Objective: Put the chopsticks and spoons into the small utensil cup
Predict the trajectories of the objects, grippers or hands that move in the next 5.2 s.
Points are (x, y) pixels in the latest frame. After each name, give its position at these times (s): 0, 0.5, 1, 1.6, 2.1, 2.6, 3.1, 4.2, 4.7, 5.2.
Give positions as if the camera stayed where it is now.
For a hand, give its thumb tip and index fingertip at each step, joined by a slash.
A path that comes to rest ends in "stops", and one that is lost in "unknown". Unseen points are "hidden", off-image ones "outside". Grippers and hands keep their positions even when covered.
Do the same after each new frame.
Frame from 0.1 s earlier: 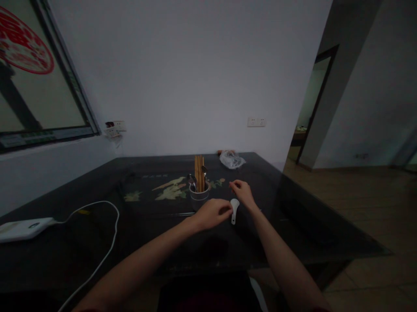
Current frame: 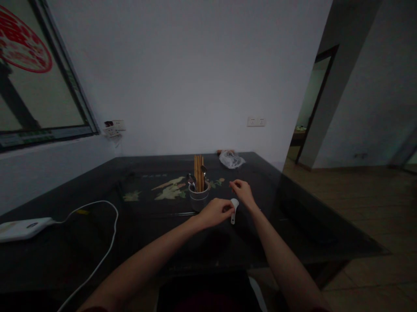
white ceramic spoon: (234, 210) (234, 210) (234, 210) (232, 208) (230, 207) (229, 210) (191, 173) (204, 184) (202, 185) (205, 187)
left hand: (234, 210)/(234, 213) (230, 202)/(230, 203) (238, 202)/(230, 200) unknown
right hand: (231, 182)/(230, 187) (233, 182)/(232, 187) (233, 183)/(232, 187) (233, 182)/(233, 186) (234, 182)/(234, 187) (237, 180)/(236, 185) (219, 193)/(219, 190) (196, 203)/(201, 185) stops

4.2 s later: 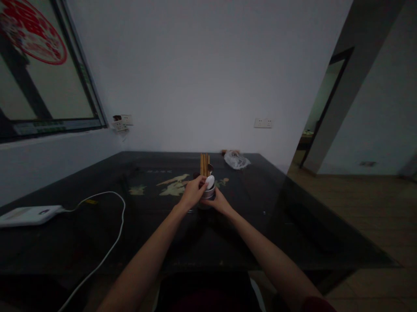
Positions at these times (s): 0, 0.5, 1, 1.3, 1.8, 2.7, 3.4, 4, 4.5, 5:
white ceramic spoon: (210, 183) (208, 184) (210, 186) (210, 187) (210, 187) (210, 187) (212, 187) (231, 187) (252, 186) (256, 185)
metal utensil cup with chopsticks: (208, 195) (208, 196) (208, 197) (208, 197) (206, 196) (206, 197) (208, 196) (226, 196) (247, 194) (251, 195)
left hand: (208, 183)/(210, 181) (206, 183)/(205, 183) (204, 183)/(205, 185) (203, 179)/(204, 181) (190, 182)/(191, 179) (200, 193)/(202, 188) (204, 196)/(204, 190) (222, 202)/(223, 191) (240, 203)/(241, 189) (242, 209)/(244, 193)
right hand: (201, 202)/(206, 184) (203, 202)/(207, 185) (204, 203)/(208, 184) (204, 203)/(208, 184) (203, 204)/(208, 184) (204, 206)/(208, 187) (207, 205)/(210, 189) (224, 204)/(228, 189) (244, 201)/(248, 190) (248, 200)/(252, 188)

